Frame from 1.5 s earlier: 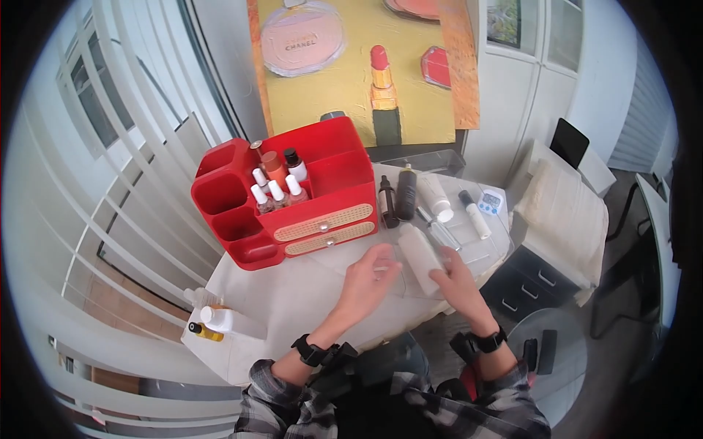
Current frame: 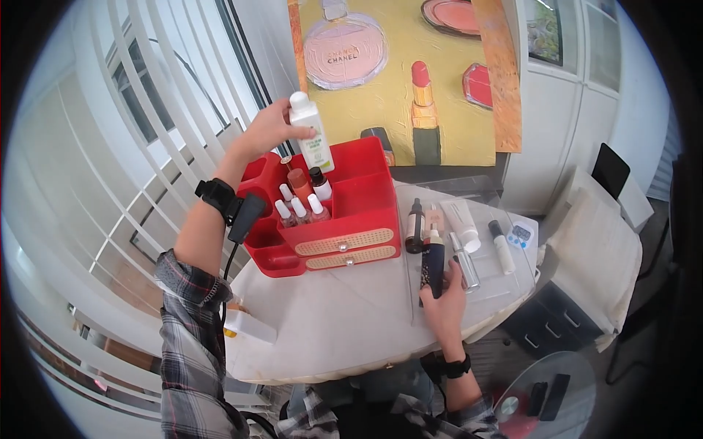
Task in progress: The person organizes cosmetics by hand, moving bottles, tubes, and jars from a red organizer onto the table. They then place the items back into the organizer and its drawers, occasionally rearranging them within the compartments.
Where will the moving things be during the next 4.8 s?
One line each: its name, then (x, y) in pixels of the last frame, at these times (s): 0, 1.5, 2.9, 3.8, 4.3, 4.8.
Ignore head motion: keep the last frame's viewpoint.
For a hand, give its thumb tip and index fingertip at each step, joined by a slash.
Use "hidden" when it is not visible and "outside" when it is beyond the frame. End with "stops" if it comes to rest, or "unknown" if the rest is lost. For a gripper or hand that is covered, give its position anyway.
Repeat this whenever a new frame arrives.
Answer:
white bottle with green label: (312, 136) (305, 150) stops
navy spray bottle with gold collar: (433, 263) (437, 267) (334, 156) (326, 149) stops
brown spray bottle with white label: (414, 227) (414, 227) (414, 227) (411, 235) (413, 172) (350, 143)
left hand: (315, 132)/(303, 107) (440, 273)/(440, 240) (328, 141)/(324, 113) (254, 120)/(299, 123) (326, 301)/(346, 282) (371, 297)/(383, 288)
right hand: (423, 288)/(451, 261) (425, 292)/(451, 264) (419, 281)/(427, 270) (411, 234)/(430, 227) (413, 186)/(415, 172) (345, 148)/(358, 130)

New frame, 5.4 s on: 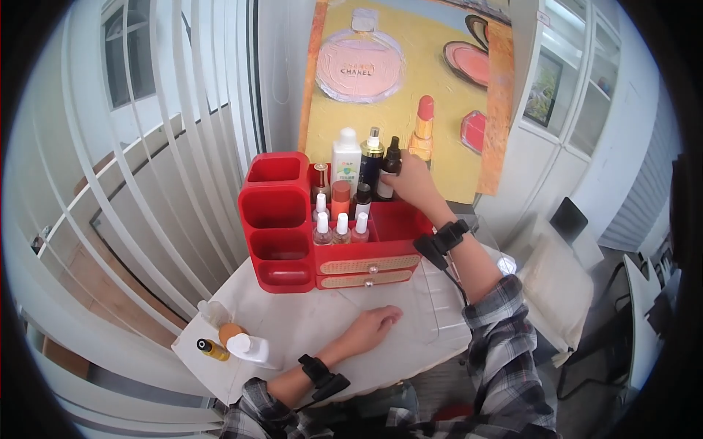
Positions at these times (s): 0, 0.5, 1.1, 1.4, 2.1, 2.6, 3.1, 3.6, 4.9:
small pink foundation bottle: (436, 249) (436, 249) (436, 249) (429, 245) (429, 174) (406, 186) stops
right hand: (384, 175)/(397, 163) (450, 209)/(459, 200) (445, 247)/(455, 239) (426, 249)/(436, 243) (429, 178)/(434, 157) (403, 195)/(406, 169) (408, 190)/(408, 169) (409, 190)/(409, 170) (450, 256)/(461, 247)

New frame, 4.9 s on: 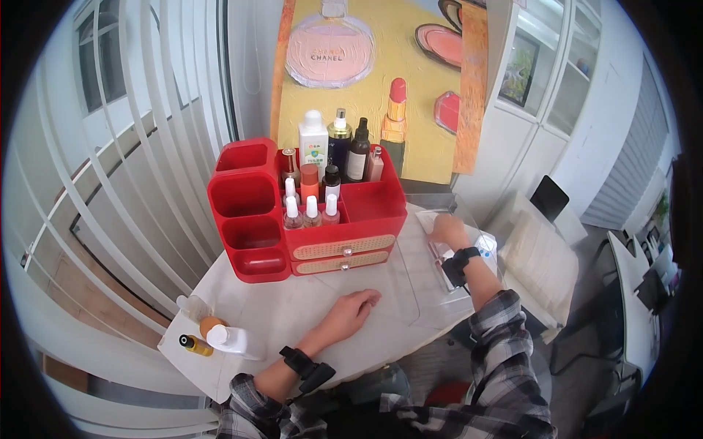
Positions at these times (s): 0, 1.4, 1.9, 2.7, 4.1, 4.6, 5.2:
white squeeze tube: (432, 223) (358, 167) stops
silver bottle: (444, 269) hidden hidden (446, 232) (381, 175) stops
slim white bottle with black cap: (471, 255) (471, 255) (471, 255) (471, 255) (471, 255) (458, 236) (391, 186)
right hand: (428, 236)/(439, 227) (349, 176)/(364, 159) (362, 185)/(376, 173) (436, 237)/(448, 234) (461, 221)/(468, 213) (454, 233)/(463, 232) (385, 187)/(399, 179)

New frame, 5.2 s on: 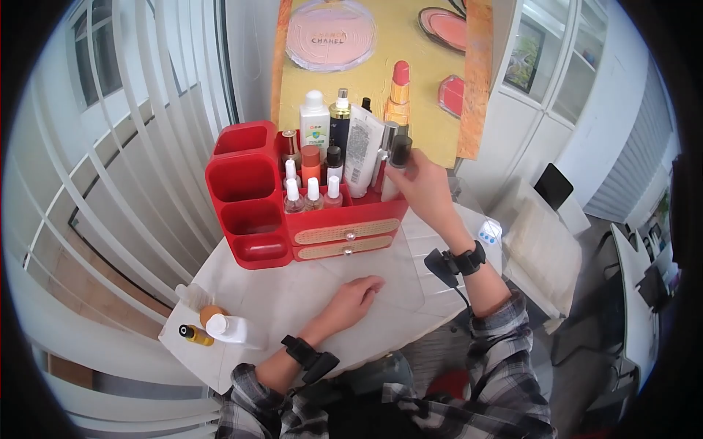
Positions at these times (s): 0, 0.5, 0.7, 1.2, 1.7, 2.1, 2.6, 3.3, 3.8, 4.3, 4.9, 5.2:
large white pump bottle: (233, 330) (233, 330) (233, 330) (235, 326) (251, 330) (277, 321) (275, 327) (269, 326) (268, 326) (278, 285) (376, 160) (372, 164)
left hand: (374, 292)/(380, 282) (375, 299)/(381, 285) (354, 343)/(360, 322) (252, 339)/(202, 316) (272, 336)/(243, 315) (303, 337)/(275, 302) (300, 342)/(274, 315) (287, 342)/(268, 314) (288, 343)/(269, 315) (306, 301)/(274, 268) (394, 172)/(371, 136) (393, 176)/(368, 145)
right hand: (389, 169)/(404, 161) (392, 226)/(404, 199) (382, 271)/(386, 256) (359, 301)/(359, 292) (360, 303)/(360, 295) (361, 304)/(361, 296) (442, 217)/(432, 215) (381, 143)/(368, 128) (366, 137)/(373, 132) (383, 125)/(383, 115) (388, 329)/(384, 321) (370, 329)/(366, 324)

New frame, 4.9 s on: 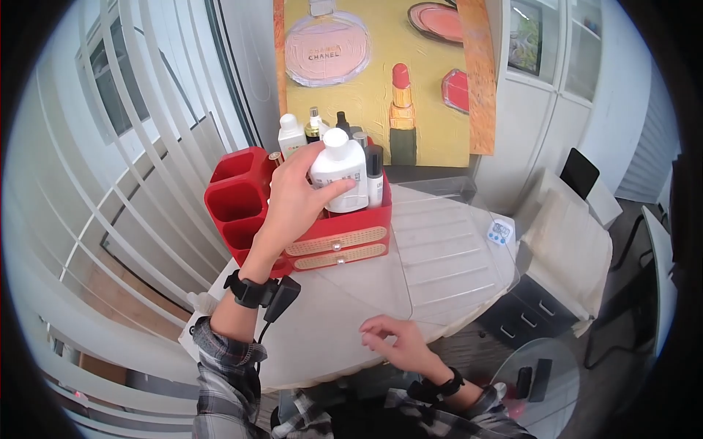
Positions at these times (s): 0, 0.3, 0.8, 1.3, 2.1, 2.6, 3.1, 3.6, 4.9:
small yellow bottle with black cap: (204, 334) (204, 334) (204, 334) (204, 334) (201, 332) (182, 326) (240, 290) (253, 293) (221, 194)
left hand: (350, 184)/(327, 152) (356, 187)/(333, 159) (347, 188)/(326, 149) (198, 295)/(181, 277) (211, 334)/(191, 321) (191, 327)/(177, 319) (249, 298)/(232, 280) (263, 299)/(247, 287) (227, 198)/(214, 179)
right hand: (365, 337)/(363, 329) (353, 336)/(351, 331) stops

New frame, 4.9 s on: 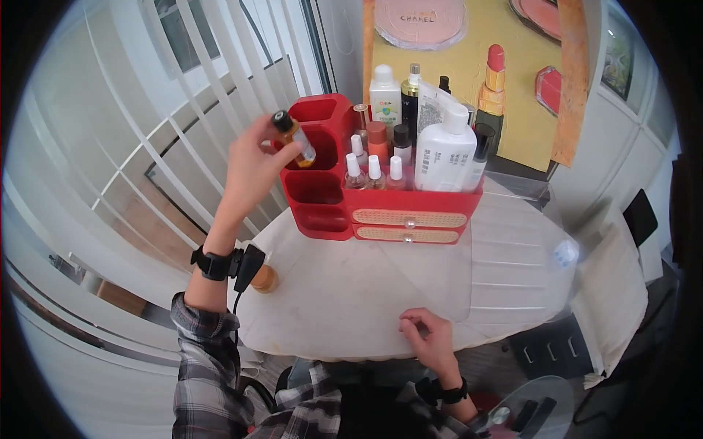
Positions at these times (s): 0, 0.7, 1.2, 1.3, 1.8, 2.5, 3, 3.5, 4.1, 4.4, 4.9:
small yellow bottle with black cap: (294, 138) (311, 220) (327, 223) stops
bottle with round wooden cap: (265, 279) (265, 279) (265, 279) (265, 279) (265, 279) (260, 275) (248, 180) (307, 102) (316, 109) (308, 116) (308, 116)
left hand: (300, 145)/(287, 121) (311, 229)/(303, 210) (322, 235)/(314, 219) (321, 232)/(316, 215) (316, 240)/(314, 220) (275, 283)/(249, 263) (263, 196)/(240, 148) (316, 112)/(306, 93) (318, 115)/(299, 105) (259, 154)/(244, 143) (250, 256)/(246, 241)

